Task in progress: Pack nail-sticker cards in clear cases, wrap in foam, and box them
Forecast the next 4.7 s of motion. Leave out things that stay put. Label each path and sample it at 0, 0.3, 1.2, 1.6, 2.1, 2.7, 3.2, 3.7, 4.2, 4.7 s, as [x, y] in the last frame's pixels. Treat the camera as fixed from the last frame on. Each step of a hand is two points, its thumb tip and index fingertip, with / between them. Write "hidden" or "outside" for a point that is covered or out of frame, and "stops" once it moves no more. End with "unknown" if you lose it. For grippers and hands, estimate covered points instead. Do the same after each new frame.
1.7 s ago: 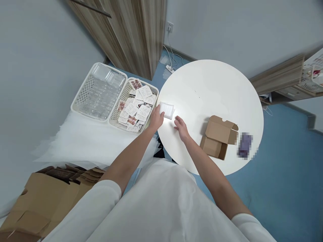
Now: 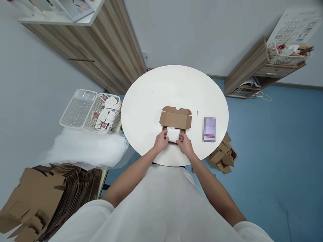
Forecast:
white foam-wrapped packet: [173, 134] [173, 134] [163, 133] [163, 133] [163, 133] [163, 133] hidden hidden hidden hidden
brown cardboard mailer box: [175, 127] [175, 127] [172, 127] [169, 126] [169, 124] [169, 129] [170, 133] stops
right hand: [178, 141]/[179, 135] [177, 141]/[178, 135] [177, 139]/[179, 136] [189, 125]/[187, 126] [188, 116]/[181, 116] [185, 129]/[181, 123] [184, 143]/[180, 130] [184, 140]/[180, 134] [180, 140]/[181, 135] [176, 146]/[181, 135]

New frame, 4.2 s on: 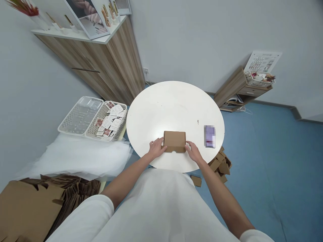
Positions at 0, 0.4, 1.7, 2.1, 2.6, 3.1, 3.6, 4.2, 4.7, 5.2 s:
brown cardboard mailer box: [175, 141] [175, 141] [178, 135] [178, 135] [177, 136] [177, 138] [173, 143] [169, 143] [169, 145] [169, 146]
left hand: [166, 147]/[166, 139] [168, 153]/[166, 139] [168, 134]/[168, 128] [168, 134]/[168, 127] [167, 135]/[168, 129] [167, 132]/[167, 131] [163, 141]/[163, 137] [160, 149]/[159, 142] [163, 151]/[159, 141] [164, 151]/[161, 137]
right hand: [186, 146]/[185, 142] [181, 153]/[185, 142] [192, 132]/[190, 138] [191, 131]/[190, 137] [190, 134]/[188, 137] [189, 138]/[188, 136] [184, 145]/[185, 142] [176, 151]/[178, 145] [173, 152]/[180, 147] [173, 152]/[180, 144]

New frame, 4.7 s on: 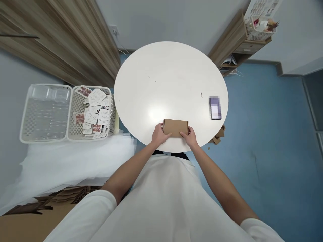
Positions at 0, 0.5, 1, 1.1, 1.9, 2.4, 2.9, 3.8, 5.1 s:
brown cardboard mailer box: [176, 128] [176, 129] [215, 140] [228, 140] hidden hidden hidden hidden hidden
left hand: [171, 135]/[163, 125] [172, 135]/[165, 121] [216, 141]/[206, 130] [230, 142]/[218, 130] [227, 139]/[222, 134] [193, 141]/[190, 137] [186, 140]/[182, 137] [126, 146]/[122, 142] [95, 123]/[92, 117]
right hand: [182, 134]/[187, 127] [181, 134]/[186, 124] [224, 143]/[224, 136] [236, 145]/[236, 138] [244, 148]/[241, 145] [222, 133]/[220, 128] [210, 119]/[211, 112] [145, 130]/[141, 126] [91, 122]/[95, 116]

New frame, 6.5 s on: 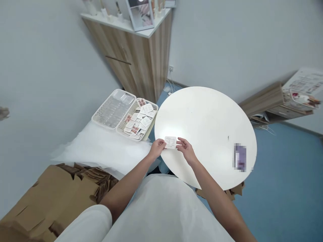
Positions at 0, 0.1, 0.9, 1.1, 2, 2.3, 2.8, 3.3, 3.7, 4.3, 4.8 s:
nail-sticker card with dark nails: [171, 143] [180, 148] [202, 150] [206, 154] [200, 158] [201, 157] [185, 156] [167, 145] [165, 141] [165, 139] [164, 132]
left hand: [166, 143]/[165, 144] [176, 149]/[174, 150] [198, 150]/[197, 148] [200, 152]/[198, 153] [196, 153]/[195, 150] [196, 154]/[195, 150] [182, 163]/[182, 149] [163, 150]/[165, 139] [160, 147]/[162, 137] [160, 151]/[162, 142] [159, 144]/[161, 134]
right hand: [178, 146]/[178, 138] [187, 150]/[187, 144] [208, 155]/[207, 153] [210, 159]/[209, 158] [204, 166]/[206, 156] [199, 168]/[208, 154] [188, 164]/[191, 149] [169, 151]/[171, 140] [166, 148]/[169, 138] [164, 153]/[166, 145] [163, 146]/[164, 138]

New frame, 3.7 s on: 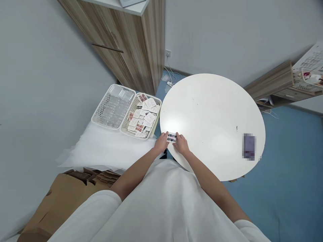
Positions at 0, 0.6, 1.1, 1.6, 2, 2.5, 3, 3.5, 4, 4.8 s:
nail-sticker card with dark nails: [172, 137] [171, 135] [170, 128] stops
left hand: [168, 143]/[168, 132] [168, 147]/[170, 138] [166, 140]/[168, 131] [166, 139]/[167, 129] [166, 139]/[167, 129] [166, 139]/[167, 129] [169, 140]/[167, 129] [170, 153]/[167, 145] [168, 178]/[161, 166] [120, 191]/[119, 170]
right hand: [174, 144]/[175, 133] [172, 150]/[173, 140] [171, 142]/[171, 133] [170, 141]/[170, 132] [170, 141]/[170, 133] [170, 141]/[170, 133] [173, 143]/[174, 134] [183, 153]/[180, 145] [179, 164]/[175, 162] [145, 158]/[142, 153]

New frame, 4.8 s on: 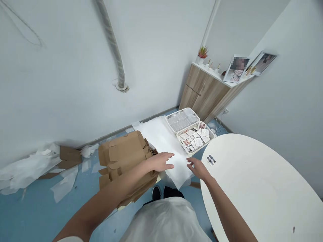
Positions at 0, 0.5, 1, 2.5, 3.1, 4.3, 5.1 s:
clear plastic case: hidden [190, 111] [188, 112] [211, 183] [263, 231] [270, 228] outside
left hand: [174, 168]/[175, 156] [186, 126]/[182, 124] [183, 111]/[184, 114] [203, 184]/[200, 181] [254, 223]/[251, 218] [261, 209]/[256, 211] outside/[275, 224]
right hand: [189, 165]/[186, 161] [190, 127]/[190, 124] [189, 119]/[189, 114] [217, 187]/[219, 181] [268, 234]/[261, 222] [274, 238]/[269, 241] outside/[285, 239]

